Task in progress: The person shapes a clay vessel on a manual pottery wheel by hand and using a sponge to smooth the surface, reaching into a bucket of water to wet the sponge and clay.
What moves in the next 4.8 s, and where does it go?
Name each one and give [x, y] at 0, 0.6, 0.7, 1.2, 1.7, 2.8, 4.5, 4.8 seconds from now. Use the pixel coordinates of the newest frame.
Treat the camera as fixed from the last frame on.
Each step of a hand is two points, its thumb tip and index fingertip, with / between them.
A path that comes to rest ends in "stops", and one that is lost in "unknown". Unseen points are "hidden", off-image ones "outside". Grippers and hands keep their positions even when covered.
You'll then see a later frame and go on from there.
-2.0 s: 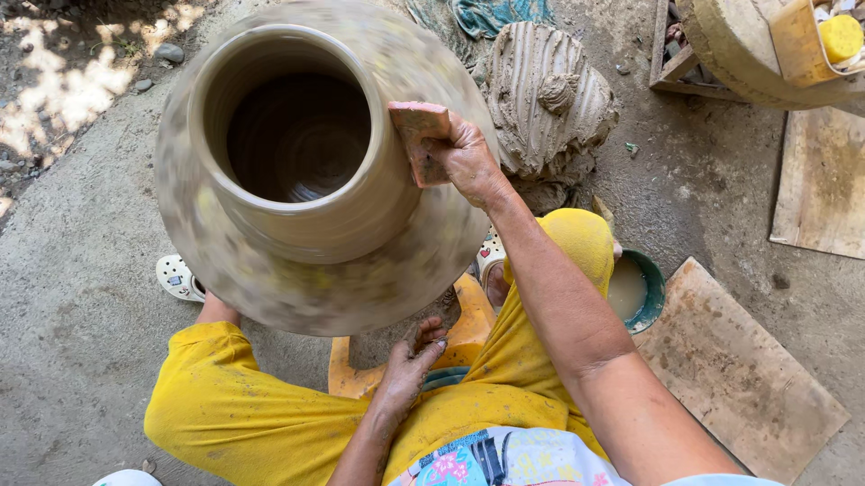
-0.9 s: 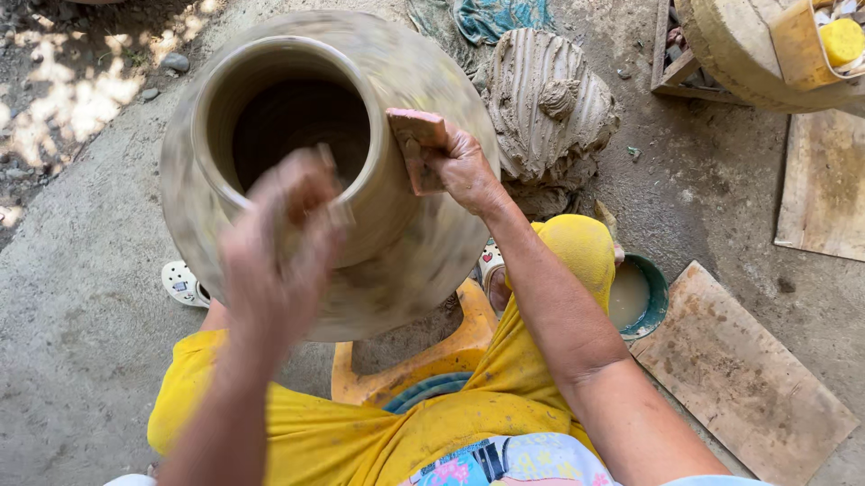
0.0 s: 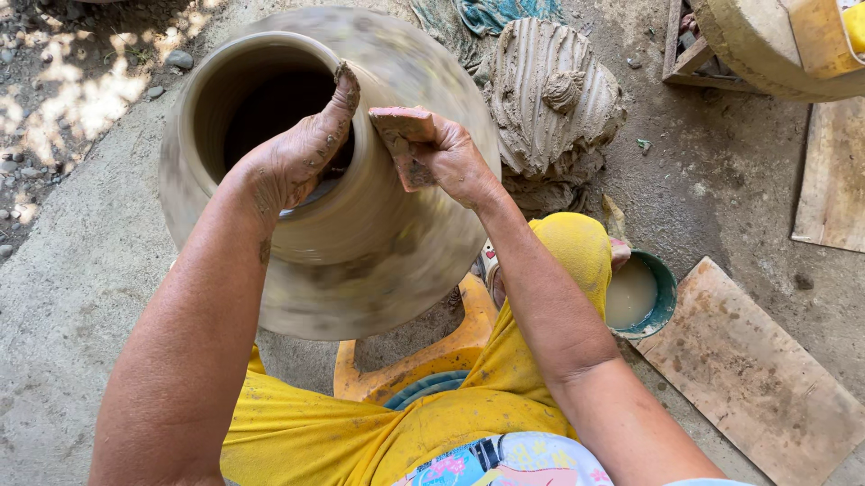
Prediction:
left hand: [349, 74]/[362, 111] [351, 84]/[385, 132] [351, 82]/[385, 138] [358, 85]/[395, 138] [379, 89]/[392, 133] [399, 112]/[357, 174] [69, 136]/outside [260, 300]/[273, 301]

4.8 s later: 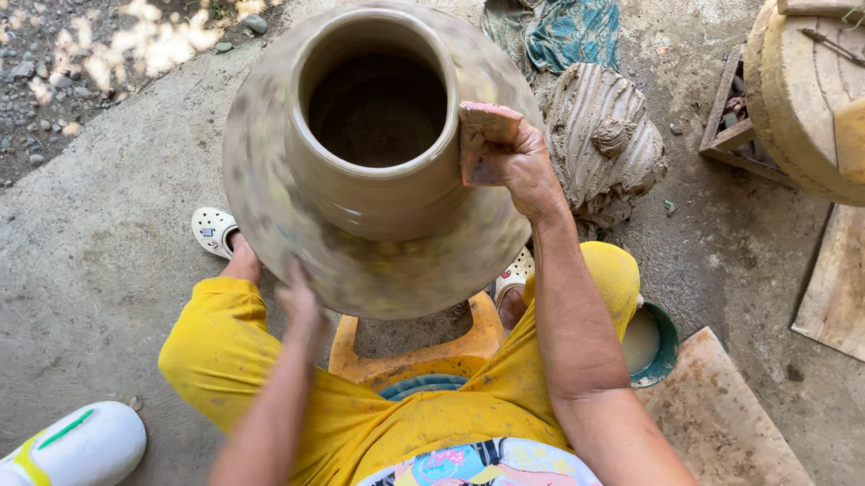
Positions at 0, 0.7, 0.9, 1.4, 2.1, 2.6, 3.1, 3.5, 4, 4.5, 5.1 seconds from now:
flat pinkish-orange sponge: [487, 140] [486, 144] [486, 144] [489, 145] [489, 149] [485, 142] [478, 143] [483, 145] [484, 143] [484, 149] [762, 218]
left hand: [290, 253]/[297, 259] [448, 354]/[446, 340] [449, 353]/[447, 338] [446, 353]/[444, 339] [448, 351]/[446, 337] [447, 351]/[445, 337] [448, 351]/[446, 336] [448, 351]/[446, 336] [446, 353]/[444, 338] [445, 353]/[443, 336] [447, 363]/[445, 345]
right hand: [480, 152]/[474, 118] [480, 157]/[478, 123] [480, 154]/[476, 125] [478, 151]/[478, 130] [484, 158]/[482, 126] [480, 152]/[480, 119] [472, 154]/[472, 131] [476, 153]/[477, 124] [477, 154]/[477, 125] [475, 160]/[474, 135] [748, 225]/[757, 196]

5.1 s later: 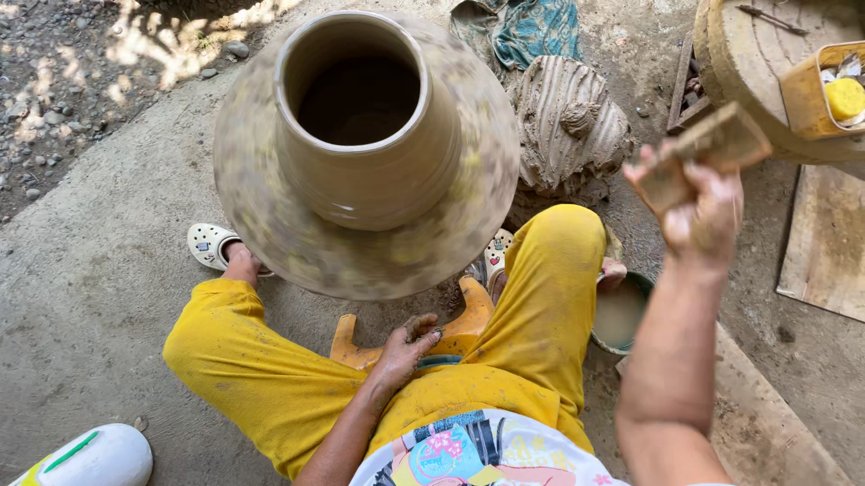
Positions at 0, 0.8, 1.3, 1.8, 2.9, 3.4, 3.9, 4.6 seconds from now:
wet clay vessel: [366, 119] [366, 119] [366, 119] [366, 119] [357, 125] [359, 103] [359, 112] [374, 160]
round pottery wheel: [366, 159] [366, 159] [363, 154] [361, 151] [353, 146] stops
flat pinkish-orange sponge: [700, 157] [627, 315] [610, 355] [614, 310] [614, 310] [614, 310] [614, 310] hidden
left hand: [437, 335]/[434, 319] [436, 339]/[434, 321] [250, 223]/[204, 216] [280, 250]/[248, 260] [285, 169]/[263, 158] [275, 147]/[260, 141] [251, 141]/[280, 140] [265, 148]/[295, 152]
right hand: [686, 159]/[691, 134] [622, 316]/[635, 301] [617, 354]/[619, 357] [665, 237]/[650, 225] [435, 130]/[445, 111] [442, 115]/[437, 109] [428, 94]/[394, 88] [458, 83]/[434, 96]

